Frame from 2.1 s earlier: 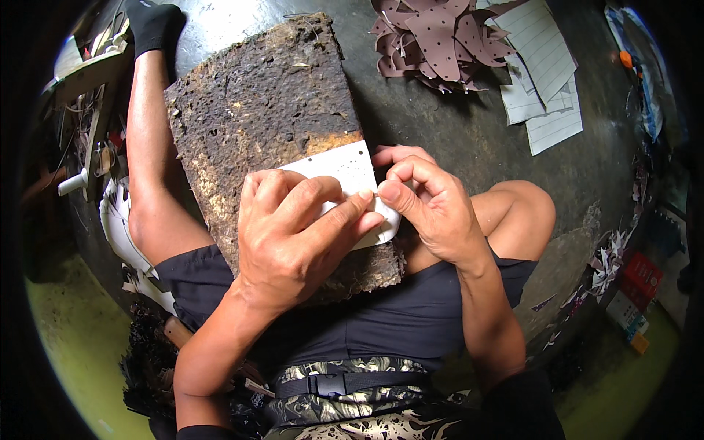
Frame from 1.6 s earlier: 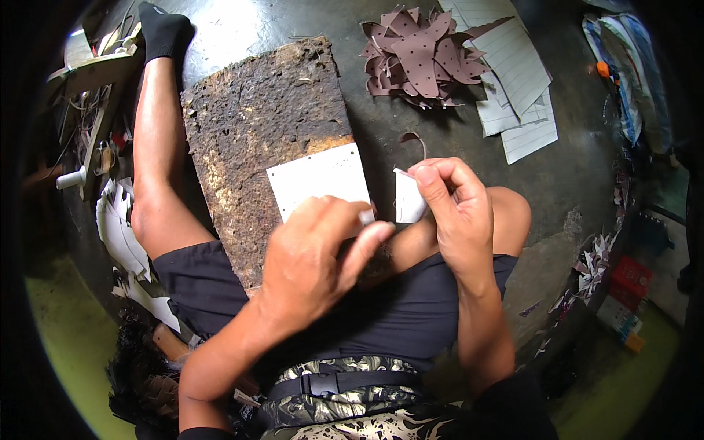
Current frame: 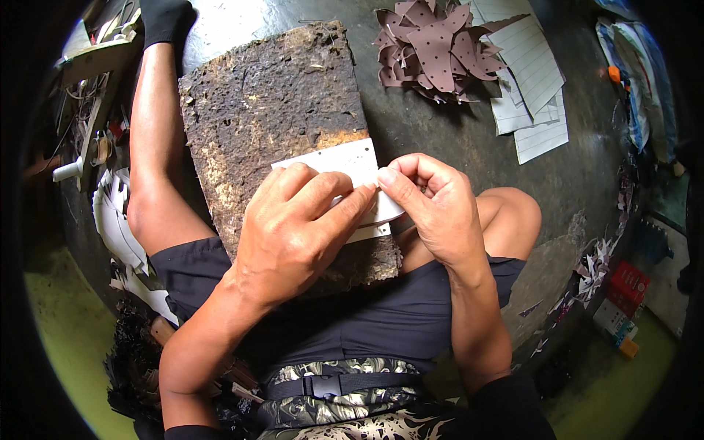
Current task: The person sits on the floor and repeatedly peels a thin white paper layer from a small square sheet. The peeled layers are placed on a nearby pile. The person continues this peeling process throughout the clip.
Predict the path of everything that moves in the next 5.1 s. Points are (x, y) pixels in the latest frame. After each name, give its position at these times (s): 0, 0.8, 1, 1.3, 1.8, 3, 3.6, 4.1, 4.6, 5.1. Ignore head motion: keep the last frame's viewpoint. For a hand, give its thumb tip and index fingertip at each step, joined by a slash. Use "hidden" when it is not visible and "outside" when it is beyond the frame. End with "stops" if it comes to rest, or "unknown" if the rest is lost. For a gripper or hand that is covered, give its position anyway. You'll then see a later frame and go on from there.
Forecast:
curved leather piece, white back and dotted mauve face: (380, 208) (376, 210) (377, 211) (377, 212) (365, 225) (375, 237) (388, 230) (395, 232) (501, 52) (445, 39)
left hand: (352, 216)/(369, 187) (354, 216)/(365, 189) (354, 218)/(363, 193) (355, 218)/(364, 193) (352, 216)/(363, 194) (354, 218)/(364, 196) (362, 216)/(365, 201) (374, 211)/(378, 196) (295, 280)/(296, 258) (112, 256)/(107, 246)
right hand: (377, 174)/(378, 181) (378, 167)/(373, 182) (381, 165)/(374, 181) (383, 165)/(375, 181) (385, 158)/(380, 175) (393, 149)/(397, 165) (406, 147)/(409, 161) (398, 169)/(399, 162) (519, 78)/(519, 71) (496, 109)/(498, 101)

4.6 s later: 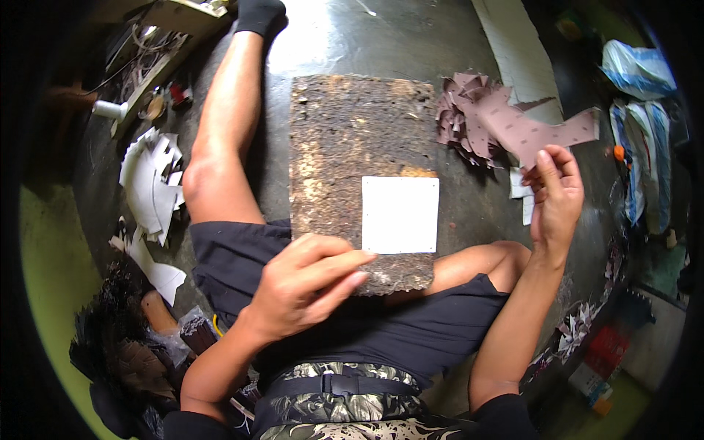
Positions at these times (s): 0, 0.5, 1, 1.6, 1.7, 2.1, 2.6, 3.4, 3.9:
curved leather piece, white back and dotted mauve face: (530, 134) (486, 112) hidden hidden hidden hidden hidden hidden hidden
curved leather piece, white back and dotted mauve face: hidden (145, 186) (149, 181) (341, 272) (377, 251) (379, 255) (392, 265) (397, 265) (399, 263)
left hand: (353, 274)/(364, 254) (133, 211)/(130, 199) (156, 178)/(139, 181) (288, 283)/(317, 227) (337, 272)/(363, 228) (416, 237)/(422, 207) (417, 232)/(428, 211) (408, 239)/(426, 214) (410, 234)/(424, 215)
right hand: (539, 155)/(540, 150) (514, 176)/(516, 170) (488, 212)/(489, 202) (441, 237)/(437, 203) (425, 238)/(422, 216) (429, 223)/(426, 215) (430, 221)/(425, 210) (432, 208)/(422, 214) (432, 206)/(420, 215)

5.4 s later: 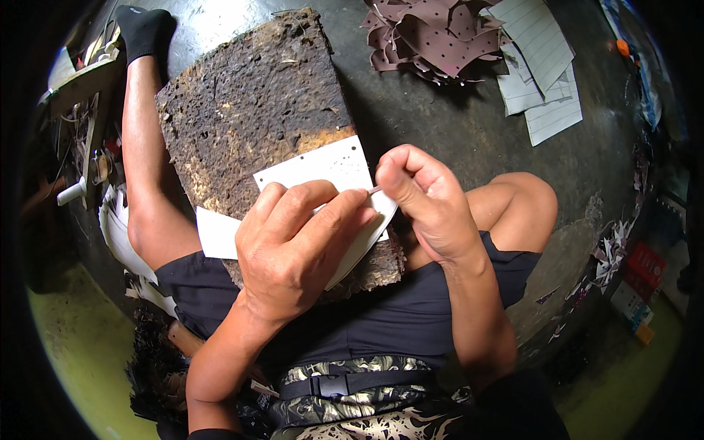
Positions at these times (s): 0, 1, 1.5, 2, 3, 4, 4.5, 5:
curved leather piece, white back and dotted mauve face: (359, 242) (364, 243) (369, 241) (377, 236) (385, 225) (396, 207) (400, 202) (401, 199)
left hand: (357, 217)/(356, 195) (359, 217)/(357, 198) (360, 222)/(357, 198) (357, 223)/(355, 202) (346, 223)/(353, 204) stops
right hand: (379, 165)/(375, 177) (373, 170)/(372, 183) (373, 170)/(380, 181) (379, 165)/(387, 172) (379, 146)/(397, 156) (375, 173)/(426, 108) (376, 168)/(415, 102) (379, 168)/(411, 111)

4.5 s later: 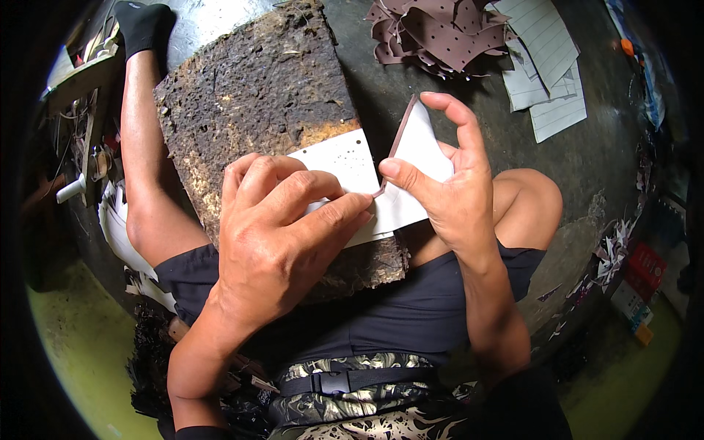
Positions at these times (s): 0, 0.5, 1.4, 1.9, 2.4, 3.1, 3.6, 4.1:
curved leather piece, white back and dotted mauve face: (405, 198) (405, 195) (405, 192) (407, 190) (407, 188) (428, 176) (375, 295) (300, 238)
left hand: (349, 219)/(362, 199) (350, 222)/(362, 196) (355, 214)/(357, 194) (363, 209)/(363, 192) (365, 209)/(362, 191) (372, 207)/(375, 184) (395, 308)/(395, 275) (390, 320)/(400, 287)
right hand: (380, 163)/(420, 96) (383, 163)/(416, 105) (390, 162)/(415, 115) (391, 159)/(414, 118) (396, 157)/(419, 118) (436, 142)/(466, 110) (393, 365)/outside (368, 216)/(366, 196)

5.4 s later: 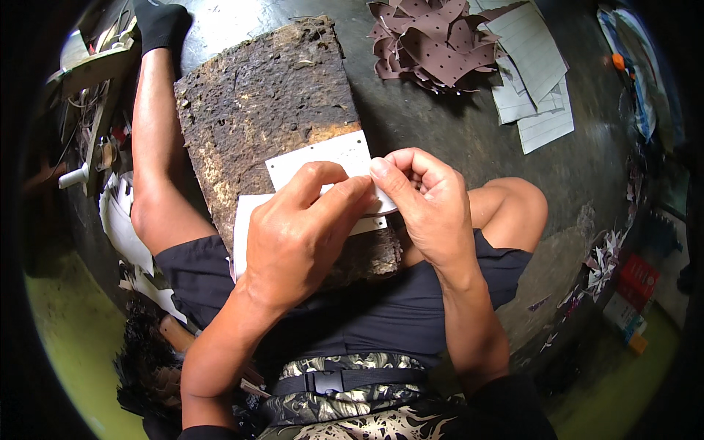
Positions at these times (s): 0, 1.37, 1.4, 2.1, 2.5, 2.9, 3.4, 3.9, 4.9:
curved leather piece, white back and dotted mauve face: (368, 205) (375, 201) (375, 201) (377, 198) (355, 225) (361, 228) (369, 226) (378, 225) (405, 206)
left hand: (363, 203)/(364, 184) (359, 205)/(359, 188) (359, 205)/(360, 187) (354, 207)/(356, 187) (354, 207)/(356, 187) (355, 205)/(357, 187) (357, 206)/(357, 186) (358, 203)/(359, 182) (378, 191)/(378, 175)
right hand: (373, 165)/(372, 173) (376, 159)/(369, 175) (376, 159)/(370, 175) (382, 155)/(378, 171) (388, 151)/(384, 166) (391, 151)/(392, 164) (395, 148)/(399, 161) (399, 149)/(404, 161) (455, 187)/(459, 168)

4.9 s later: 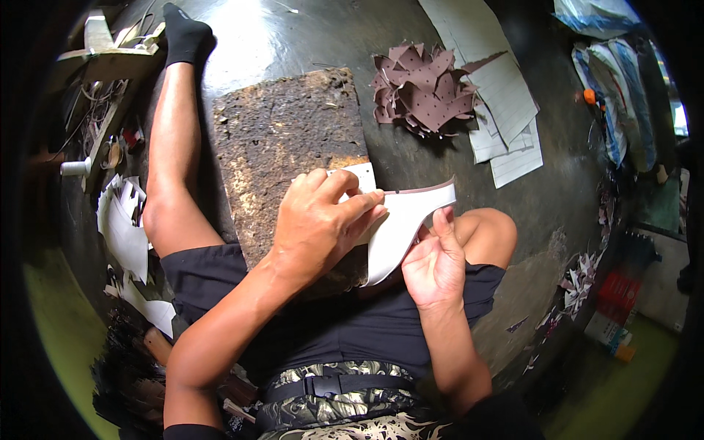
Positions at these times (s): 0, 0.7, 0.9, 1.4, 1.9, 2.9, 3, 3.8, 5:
curved leather piece, white back and dotted mauve face: (398, 225) (438, 82) (435, 82) hidden hidden hidden hidden hidden hidden
curved leather piece, white back and dotted mauve face: hidden hidden hidden (125, 217) (137, 227) (127, 238) (130, 244) (353, 239) (382, 243)
left hand: (376, 213)/(378, 199) (127, 219)/(116, 218) (139, 232)/(126, 234) (144, 232)/(137, 230) (132, 206)/(116, 194) (115, 218)/(109, 212) (110, 227)/(104, 223) (273, 226)/(270, 196) (369, 228)/(371, 210)
right hand: (437, 213)/(440, 198) (466, 98)/(476, 78) (452, 123)/(460, 97) (446, 175)/(451, 151) (429, 197)/(431, 175) (421, 208)/(419, 193) (420, 209)/(421, 192) (371, 217)/(371, 207) (376, 191)/(375, 200)

